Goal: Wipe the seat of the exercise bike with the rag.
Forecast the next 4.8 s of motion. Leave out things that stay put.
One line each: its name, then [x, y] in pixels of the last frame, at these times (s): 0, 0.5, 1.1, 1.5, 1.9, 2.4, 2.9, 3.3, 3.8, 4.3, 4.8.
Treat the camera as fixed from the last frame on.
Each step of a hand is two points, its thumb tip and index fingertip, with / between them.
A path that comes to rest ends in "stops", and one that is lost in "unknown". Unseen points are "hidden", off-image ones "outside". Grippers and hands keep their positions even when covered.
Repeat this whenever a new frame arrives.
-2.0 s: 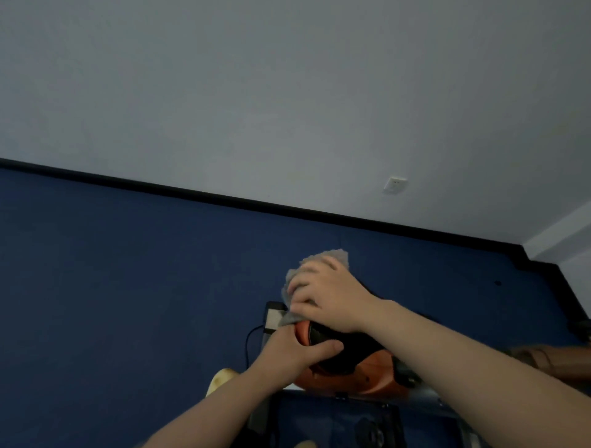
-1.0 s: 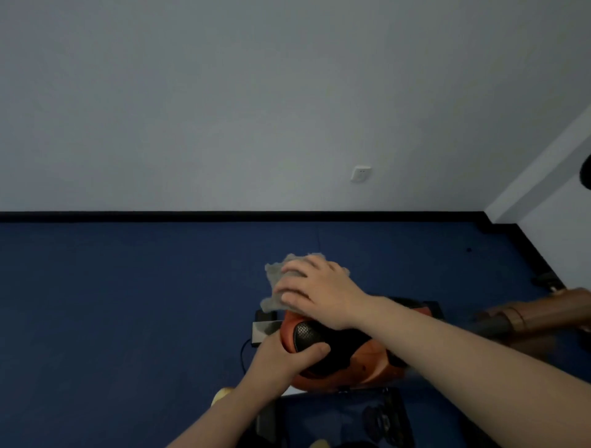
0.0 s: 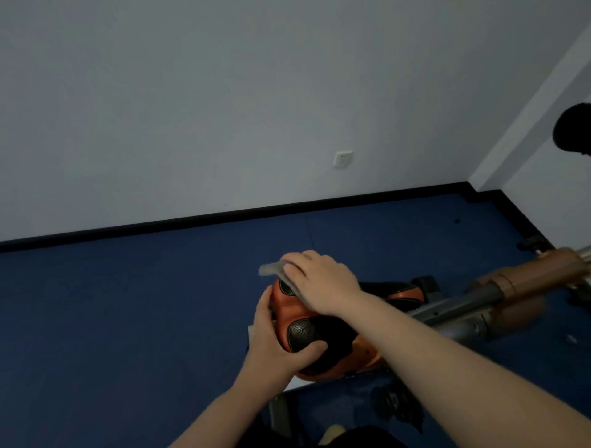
gray rag: [284, 275] [318, 276] [367, 274] [371, 290] [328, 307] [348, 311] [332, 331] [373, 308] [389, 275] [356, 283] [279, 281]
left hand: [327, 349]/[278, 284] [326, 357]/[277, 265] [321, 367]/[315, 261] [294, 293]/[313, 265] [282, 294]/[309, 268] [282, 298]/[311, 270] [290, 289]/[315, 271] [313, 296]/[321, 272] [322, 299]/[323, 275] [321, 311]/[312, 269] [312, 338]/[297, 326]
right hand: [286, 262]/[283, 257] [319, 263]/[314, 260] [342, 285]/[342, 267] [345, 292]/[377, 276] [304, 315]/[338, 295] [335, 318]/[375, 316] [314, 323]/[361, 333] [356, 300]/[393, 313] [368, 283]/[368, 271] [351, 270]/[343, 269] [277, 277]/[269, 271]

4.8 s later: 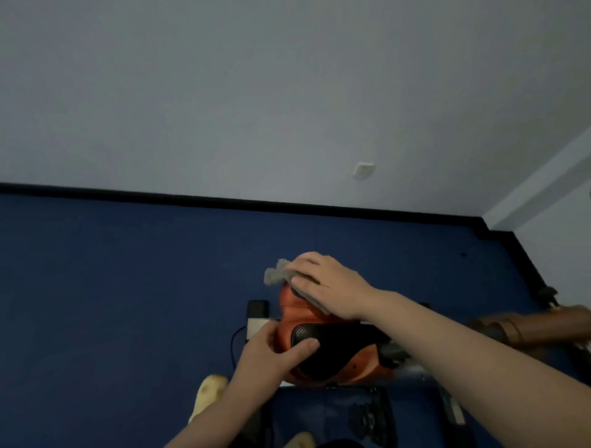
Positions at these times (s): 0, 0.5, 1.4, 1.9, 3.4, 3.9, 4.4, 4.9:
gray rag: [291, 280] [284, 284] [276, 286] [316, 273] [396, 296] [385, 309] [327, 317] [359, 331]
left hand: [318, 345]/[300, 328] [319, 340]/[313, 356] [322, 346]/[312, 339] [325, 353]/[292, 267] [324, 351]/[328, 267] [300, 289]/[323, 273] [292, 291]/[319, 275] [295, 296]/[321, 276]
right hand: [291, 276]/[282, 267] [264, 287]/[277, 298] [278, 284]/[274, 288] [320, 269]/[314, 263] [374, 298]/[388, 277] [359, 308]/[393, 301] [299, 318]/[319, 296] [351, 334]/[377, 332]

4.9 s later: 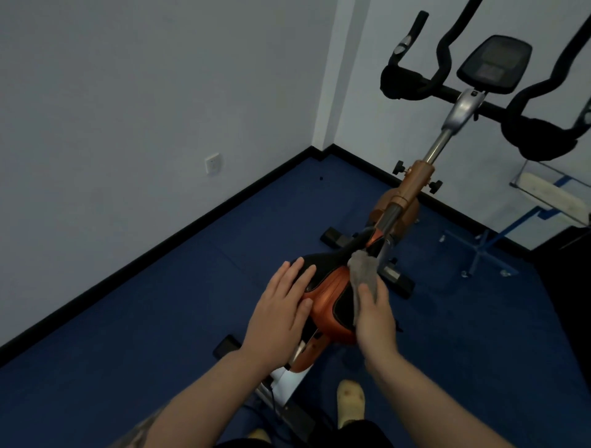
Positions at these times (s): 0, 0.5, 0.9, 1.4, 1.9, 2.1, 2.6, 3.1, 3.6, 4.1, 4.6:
gray rag: [363, 274] [355, 286] [347, 284] [356, 264] [344, 284] [353, 266] [350, 283] [368, 254] [368, 232] [350, 247] [278, 290]
left hand: [309, 295]/[313, 263] [310, 295]/[313, 262] [308, 295]/[313, 262] [309, 293]/[313, 261] [307, 294]/[312, 262] [308, 294]/[313, 262] [308, 294]/[314, 261] [307, 285]/[312, 262] [309, 267]/[313, 256] [299, 275]/[287, 259] [354, 301]/[298, 307]
right hand: [364, 280]/[371, 264] [344, 294]/[366, 274] [333, 300]/[336, 273] [346, 270]/[356, 252] [328, 302]/[344, 270] [345, 275]/[361, 255] [337, 296]/[359, 268] [361, 259]/[370, 258] [364, 231]/[382, 220] [345, 253]/[326, 242] [282, 284]/[268, 288]

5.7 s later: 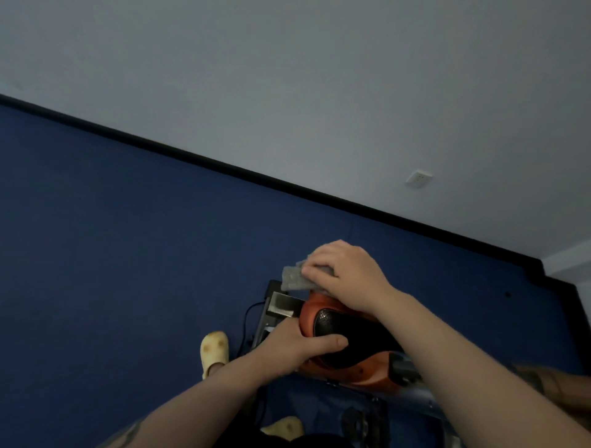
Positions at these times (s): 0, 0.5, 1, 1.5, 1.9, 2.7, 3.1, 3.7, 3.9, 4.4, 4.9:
gray rag: [303, 275] [345, 266] [283, 302] [301, 297] [305, 297] [306, 295] [296, 294] [295, 294] [295, 301] [295, 270] [373, 318]
left hand: [348, 342]/[343, 327] [297, 318]/[298, 296] [242, 266]/[249, 275] [249, 283]/[258, 293] [280, 304]/[296, 299] [277, 322]/[297, 305] [273, 320]/[287, 309] [262, 312]/[277, 295] [255, 308]/[277, 289] [281, 254]/[304, 241] [346, 294]/[374, 298]
right hand: [303, 267]/[303, 270] [316, 270]/[328, 239] [286, 316]/[306, 306] [288, 304]/[309, 295] [293, 309]/[309, 286] [298, 313]/[308, 290] [280, 307]/[287, 283] [272, 310]/[291, 283] [274, 321]/[294, 286] [280, 278]/[320, 250] [357, 317]/[390, 314]

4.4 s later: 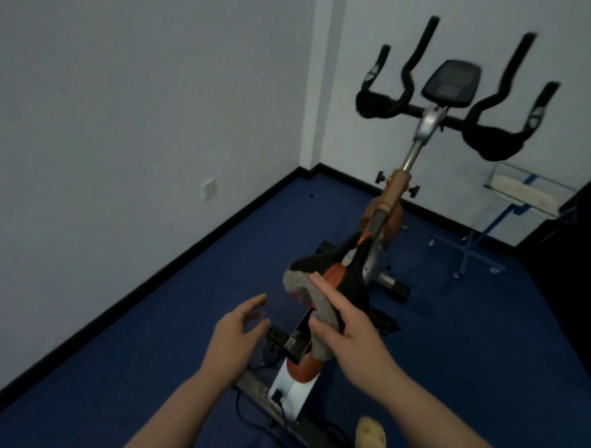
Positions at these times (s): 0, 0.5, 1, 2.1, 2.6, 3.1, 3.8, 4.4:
gray rag: [312, 301] [349, 267] [347, 272] [357, 269] [359, 240] [335, 251] [312, 258] [300, 269]
left hand: [267, 319]/[265, 293] [328, 277]/[339, 259] [324, 272]/[326, 249] [323, 272]/[326, 250] [323, 270]/[311, 259] [319, 272]/[289, 256] [338, 276]/[287, 272] [358, 279]/[285, 288]
right hand: [311, 317]/[308, 273] [348, 276]/[349, 256] [340, 285]/[337, 261] [349, 278]/[363, 263] [355, 248]/[354, 230] [332, 255]/[317, 248] [297, 249]/[285, 266] [286, 263]/[287, 282]

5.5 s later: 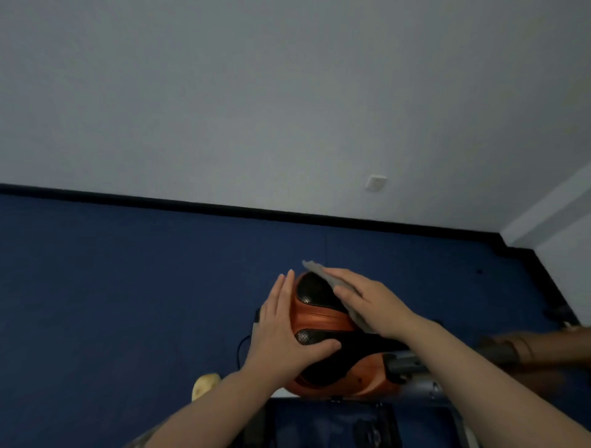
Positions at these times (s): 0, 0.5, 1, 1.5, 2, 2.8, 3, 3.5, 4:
gray rag: [339, 288] [343, 287] [396, 299] [414, 312] [380, 345] [355, 338] [358, 336] [377, 346] [366, 338]
left hand: [340, 343]/[293, 266] [331, 352]/[328, 271] [317, 357]/[356, 283] [316, 353]/[360, 287] [303, 344]/[356, 289] [323, 313]/[355, 289] [322, 309]/[355, 291] [326, 303]/[353, 292] [328, 298]/[354, 292]
right hand: [332, 284]/[320, 268] [343, 295]/[339, 279] [393, 301]/[393, 296] [408, 309]/[424, 303] [372, 342]/[396, 342] [335, 328]/[380, 342] [332, 315]/[373, 331] [366, 341]/[391, 345] [345, 318]/[387, 334]

